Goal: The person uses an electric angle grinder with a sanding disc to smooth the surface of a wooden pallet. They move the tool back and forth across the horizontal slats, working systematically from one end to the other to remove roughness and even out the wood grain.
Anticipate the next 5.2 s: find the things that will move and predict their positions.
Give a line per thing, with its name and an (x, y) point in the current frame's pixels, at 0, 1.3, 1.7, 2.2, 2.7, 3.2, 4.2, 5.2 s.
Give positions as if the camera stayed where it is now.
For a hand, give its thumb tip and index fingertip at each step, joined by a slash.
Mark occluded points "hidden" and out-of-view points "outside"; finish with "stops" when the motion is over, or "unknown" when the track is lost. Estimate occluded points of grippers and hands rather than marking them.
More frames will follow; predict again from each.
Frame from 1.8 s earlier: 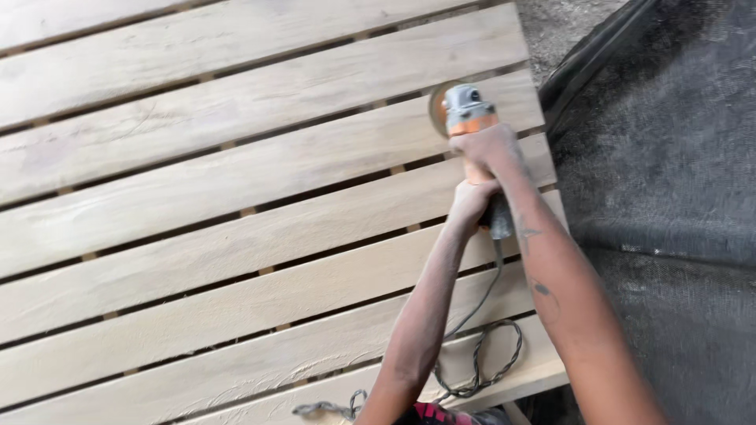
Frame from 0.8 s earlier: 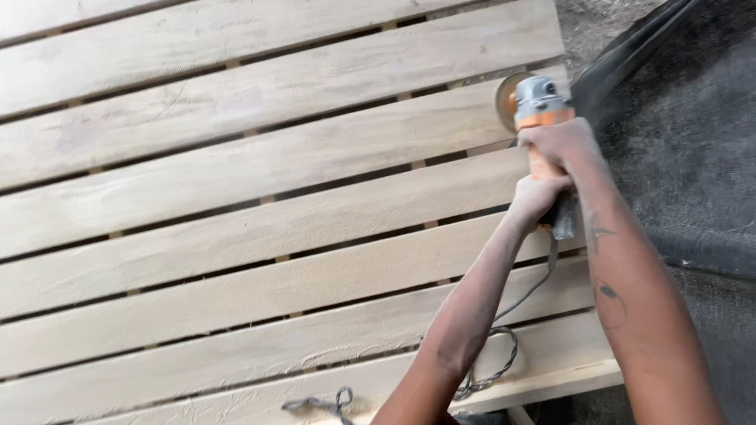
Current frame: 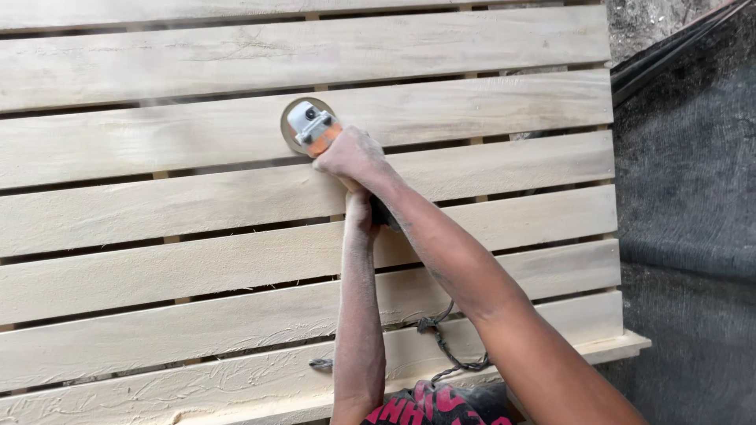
orange and gray angle grinder: (328, 145) (401, 156) (350, 162) (590, 148) (620, 101) (546, 98) (541, 85) (583, 68)
left hand: (371, 179)/(377, 171) (437, 192)/(438, 186) (387, 199)/(392, 190) (616, 198)/(603, 195) (628, 166)/(610, 157) (591, 137)/(581, 133) (585, 126)/(579, 123) (624, 115)/(616, 112)
right hand: (322, 168)/(338, 155) (382, 171)/(398, 153) (337, 182)/(351, 167) (572, 148)/(598, 131) (591, 103)/(597, 87) (527, 109)/(542, 94) (527, 100)/(547, 85) (567, 89)/(584, 74)

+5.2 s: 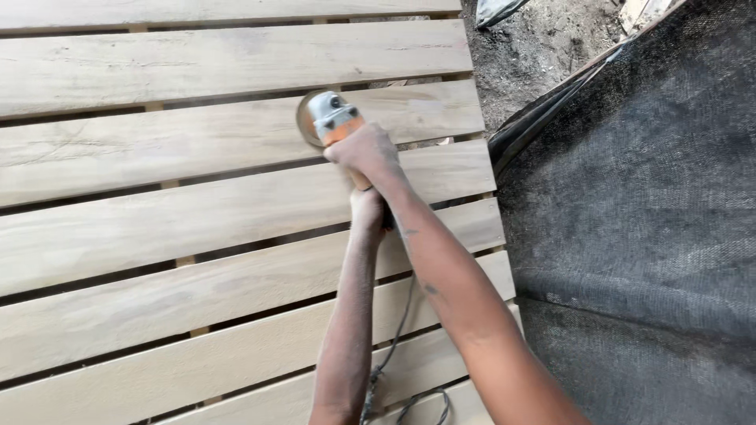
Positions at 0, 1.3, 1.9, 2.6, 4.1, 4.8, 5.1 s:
orange and gray angle grinder: (346, 138) (419, 158) (372, 141) (329, 126) (356, 140) (330, 133) (381, 141)
left hand: (385, 174)/(386, 173) (437, 191)/(432, 193) (398, 181)/(398, 181) (358, 169)/(365, 173) (383, 185)/(387, 183) (364, 177)/(369, 176) (410, 181)/(410, 183)
right hand: (336, 155)/(355, 143) (397, 159)/(419, 146) (351, 141)/(376, 135) (320, 149)/(350, 137) (340, 152)/(366, 142) (314, 147)/(347, 136) (364, 151)/(389, 140)

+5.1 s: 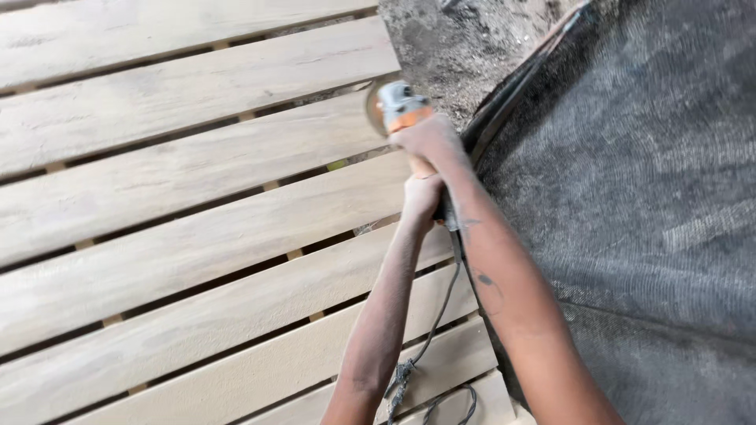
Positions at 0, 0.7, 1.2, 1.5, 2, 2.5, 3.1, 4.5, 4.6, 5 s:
orange and gray angle grinder: (411, 131) (356, 152) (347, 163) (366, 181) (429, 148) (350, 157) (304, 157) (401, 140) (419, 143) (466, 140)
left hand: (448, 170)/(448, 171) (396, 194)/(400, 194) (388, 195)/(392, 194) (405, 206)/(408, 204) (470, 192)/(465, 190) (397, 193)/(397, 190) (355, 178)/(360, 178) (444, 172)/(443, 169) (463, 179)/(461, 176) (503, 184)/(498, 184)
right hand: (395, 144)/(420, 127) (346, 166)/(366, 153) (334, 178)/(359, 157) (343, 190)/(343, 168) (410, 155)/(431, 145) (330, 173)/(353, 151) (283, 181)/(301, 151) (385, 156)/(403, 139) (403, 155)/(423, 140) (447, 151)/(463, 140)

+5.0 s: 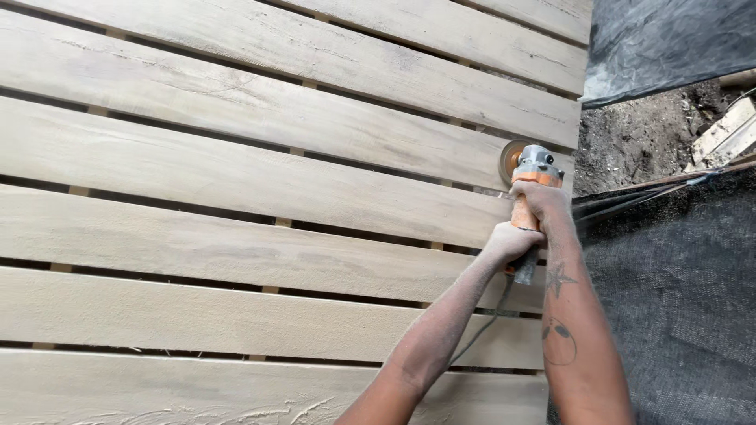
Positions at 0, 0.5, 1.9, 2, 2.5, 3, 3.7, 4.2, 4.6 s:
orange and gray angle grinder: (532, 194) (493, 143) (519, 135) (505, 123) (390, 73) (512, 131) (531, 141) (429, 109) (480, 139)
left hand: (544, 241)/(535, 241) (507, 185)/(500, 186) (530, 181)/(524, 185) (520, 167)/(511, 171) (414, 120)/(415, 134) (527, 174)/(518, 177) (543, 185)/(533, 187) (454, 153)/(455, 160) (504, 176)/(495, 182)
right hand: (514, 193)/(526, 193) (472, 135)/(490, 128) (504, 135)/(528, 139) (489, 121)/(511, 121) (370, 79)/(399, 73) (495, 125)/(517, 125) (516, 139)/(538, 143) (418, 114)/(440, 110) (462, 143)/(477, 143)

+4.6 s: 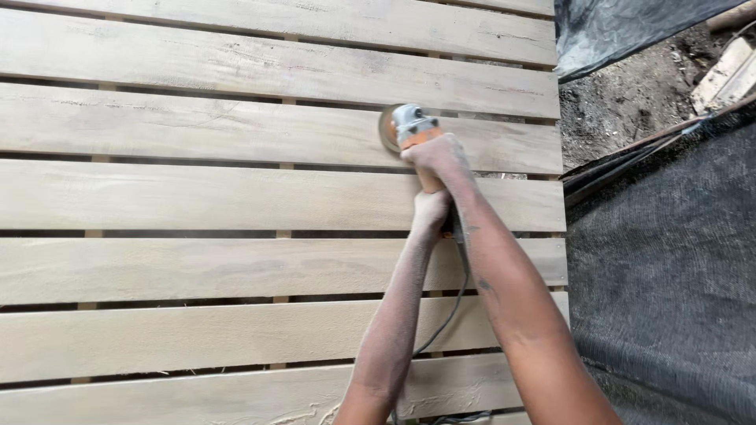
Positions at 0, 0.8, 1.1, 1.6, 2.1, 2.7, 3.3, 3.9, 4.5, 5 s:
orange and gray angle grinder: (423, 149) (417, 156) (399, 155) (424, 163) (455, 164) (467, 168) (342, 158) (401, 178) (450, 171) (428, 171)
left hand: (454, 180)/(451, 185) (441, 193)/(440, 195) (424, 190)/(425, 193) (447, 199)/(446, 201) (477, 203)/(471, 201) (488, 208)/(482, 209) (467, 199)/(467, 201) (428, 218)/(429, 216) (472, 215)/(472, 216) (451, 214)/(449, 215)
right hand: (405, 157)/(423, 152) (404, 160)/(425, 151) (382, 162)/(397, 152) (407, 170)/(419, 158) (437, 165)/(459, 160) (448, 167)/(474, 166) (374, 149)/(372, 145) (399, 157)/(407, 154) (432, 173)/(446, 172) (416, 174)/(430, 173)

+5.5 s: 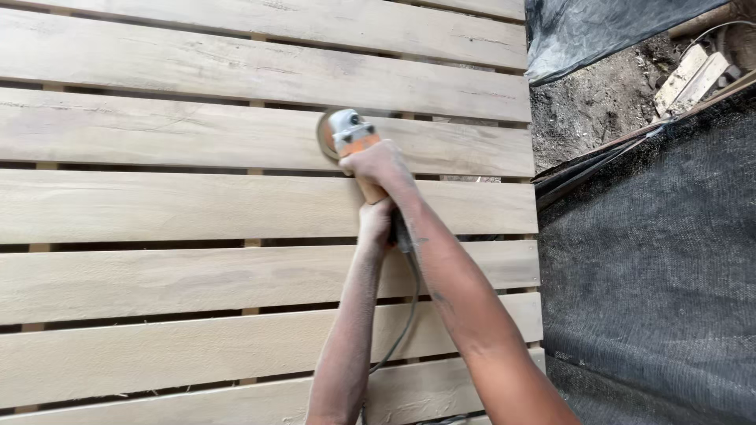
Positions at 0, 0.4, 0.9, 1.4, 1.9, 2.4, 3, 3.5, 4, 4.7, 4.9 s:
orange and gray angle grinder: (360, 157) (424, 176) (402, 170) (338, 166) (425, 169) (425, 164) (422, 165) (400, 159) (416, 155) (388, 154) (399, 152)
left hand: (396, 193)/(400, 193) (447, 212)/(444, 214) (425, 209)/(424, 210) (366, 203)/(372, 204) (448, 208)/(446, 209) (442, 204)/(441, 204) (448, 200)/(445, 200) (421, 196)/(421, 202) (421, 198)/(423, 203) (385, 195)/(391, 199) (388, 198)/(392, 203)
right hand: (346, 166)/(363, 159) (410, 170)/(419, 166) (388, 173)/(401, 168) (321, 175)/(345, 167) (410, 170)/(438, 166) (412, 167)/(418, 154) (408, 161)/(423, 148) (399, 160)/(417, 147) (395, 152)/(422, 138) (376, 149)/(405, 138) (389, 149)/(418, 143)

